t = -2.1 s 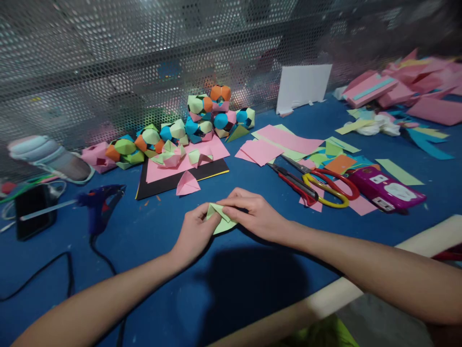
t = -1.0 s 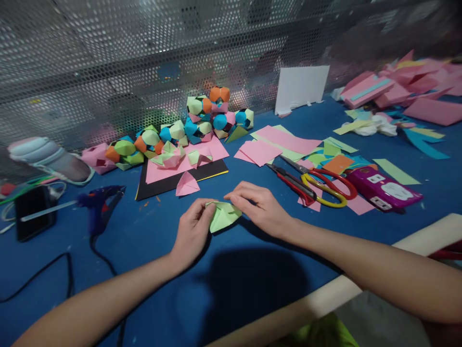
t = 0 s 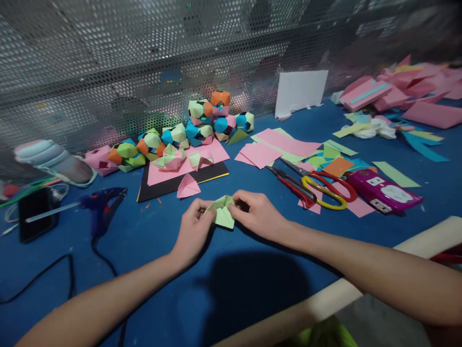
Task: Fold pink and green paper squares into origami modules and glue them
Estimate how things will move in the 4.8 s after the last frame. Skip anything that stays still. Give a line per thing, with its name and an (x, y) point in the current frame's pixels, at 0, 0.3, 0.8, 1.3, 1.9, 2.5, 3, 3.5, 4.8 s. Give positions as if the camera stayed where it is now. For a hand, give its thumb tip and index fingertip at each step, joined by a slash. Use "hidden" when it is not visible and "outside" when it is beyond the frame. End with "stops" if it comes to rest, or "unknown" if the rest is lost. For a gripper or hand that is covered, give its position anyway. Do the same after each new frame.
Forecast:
light green folded paper module: (223, 212) (227, 217) (225, 213) (226, 215) (223, 218) (224, 220) (227, 224) (226, 221) (223, 218)
left hand: (217, 208)/(214, 211) (224, 209)/(228, 204) (217, 204)/(226, 204) (219, 206)/(227, 203) (219, 208)/(224, 209) (221, 210)/(225, 212) (222, 213)/(227, 217) (221, 210)/(224, 215) (217, 207)/(223, 207)
right hand: (229, 206)/(234, 212) (232, 206)/(231, 211) (230, 199)/(223, 208) (230, 201)/(224, 205) (228, 207)/(224, 211) stops

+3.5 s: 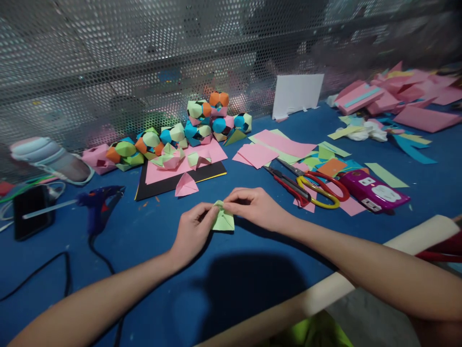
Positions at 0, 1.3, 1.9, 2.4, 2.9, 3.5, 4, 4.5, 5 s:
left hand: (218, 208)/(222, 213) (215, 205)/(221, 205) (213, 204)/(222, 199) (215, 205)/(221, 200) (214, 204)/(219, 201) (214, 205)/(220, 205) (218, 207)/(221, 205) (217, 206)/(221, 208) (220, 209)/(221, 210)

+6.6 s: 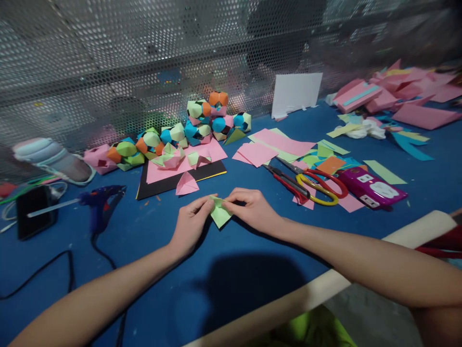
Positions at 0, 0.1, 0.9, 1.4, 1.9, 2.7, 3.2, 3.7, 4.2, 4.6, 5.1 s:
left hand: (214, 201)/(219, 196) (212, 200)/(218, 196) (214, 197)/(217, 208) (211, 199)/(210, 215) (213, 201)/(216, 213) (218, 206)/(224, 207) (216, 207)/(222, 213) (221, 207)/(226, 211) (222, 208)/(226, 214) (216, 199)/(218, 203) (218, 203)/(222, 198)
right hand: (223, 203)/(222, 210) (224, 202)/(223, 209) (223, 206)/(223, 213) (219, 210)/(223, 217) (221, 207)/(227, 217) (221, 208)/(223, 216) (223, 207)/(224, 217) (226, 201)/(230, 210) (223, 203)/(223, 207) (225, 201)/(227, 205) (229, 196)/(236, 204)

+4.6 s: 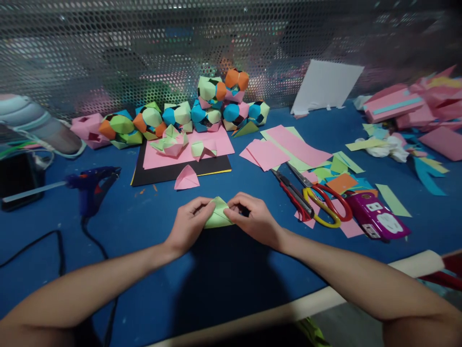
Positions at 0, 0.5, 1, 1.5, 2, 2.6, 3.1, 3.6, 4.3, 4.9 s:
light green folded paper module: (218, 214) (223, 211) (221, 212) (222, 214) (222, 215) (226, 222) (225, 225) (225, 227) (221, 217) (223, 215)
left hand: (217, 204)/(218, 207) (218, 209)/(223, 202) (215, 208)/(223, 201) (214, 209)/(223, 202) (220, 208)/(228, 207) (222, 211)/(227, 208) (221, 211)/(224, 219) (224, 213)/(223, 218) (219, 206)/(218, 210) (221, 207)/(221, 206)
right hand: (226, 208)/(227, 212) (231, 203)/(237, 213) (229, 206)/(235, 218) (231, 207)/(236, 219) (228, 208)/(237, 219) (228, 208)/(226, 215) (228, 209)/(224, 215) (227, 212)/(227, 218) (226, 210)/(234, 220) (228, 206)/(236, 217)

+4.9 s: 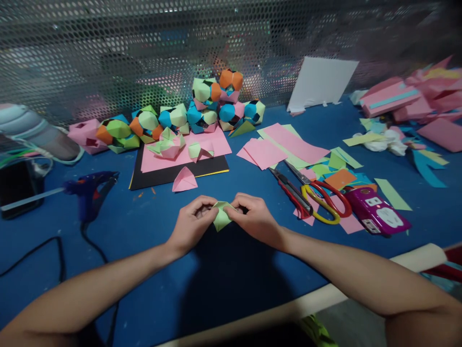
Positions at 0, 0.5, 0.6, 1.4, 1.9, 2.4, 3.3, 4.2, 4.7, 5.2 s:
light green folded paper module: (222, 216) (219, 220) (220, 217) (233, 194) (236, 186) (234, 189) (218, 195) (220, 197) stops
pink folded paper module: (185, 180) (185, 180) (185, 180) (184, 182) (209, 195) (211, 205) (216, 207) (221, 212) stops
left hand: (219, 208)/(219, 207) (220, 209)/(217, 211) (219, 209)/(216, 211) (184, 174)/(184, 176) (210, 194)/(206, 188) (216, 202)/(209, 199) (216, 198)/(214, 198) (219, 205)/(220, 204) (214, 202)/(216, 202) (216, 203)/(219, 202)
right hand: (226, 206)/(234, 217) (223, 211)/(231, 221) (221, 214)/(229, 221) (238, 189)/(237, 196) (241, 186)/(239, 188) (240, 187)/(236, 188) (230, 200)/(230, 199) (225, 203)/(224, 201) (228, 200)/(223, 203) (229, 200)/(225, 202)

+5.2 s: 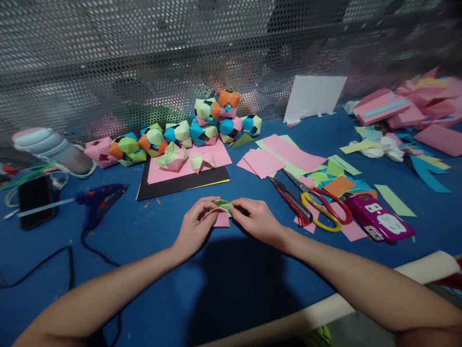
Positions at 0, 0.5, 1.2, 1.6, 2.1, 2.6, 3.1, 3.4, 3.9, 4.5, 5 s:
light green folded paper module: (223, 205) (217, 212) (223, 206) (224, 206) (221, 204) (222, 207) (219, 209) (213, 208) (210, 206) (213, 205) (215, 212)
left hand: (217, 211)/(220, 210) (223, 217)/(218, 203) (220, 215)/(217, 203) (222, 215)/(222, 210) (216, 210)/(215, 208) (220, 210)/(215, 209) (221, 213)/(217, 210) (219, 212)/(220, 212) (216, 213)/(214, 211) (224, 211)/(225, 206) (224, 219)/(225, 213)
right hand: (230, 208)/(226, 211) (230, 215)/(223, 213) (228, 213)/(226, 206) (228, 209)/(234, 216) (226, 211)/(229, 212) (226, 210)/(234, 218) (226, 211)/(228, 219) (225, 214)/(228, 219) (227, 210)/(231, 220) (232, 204)/(233, 215) (233, 212)/(235, 217)

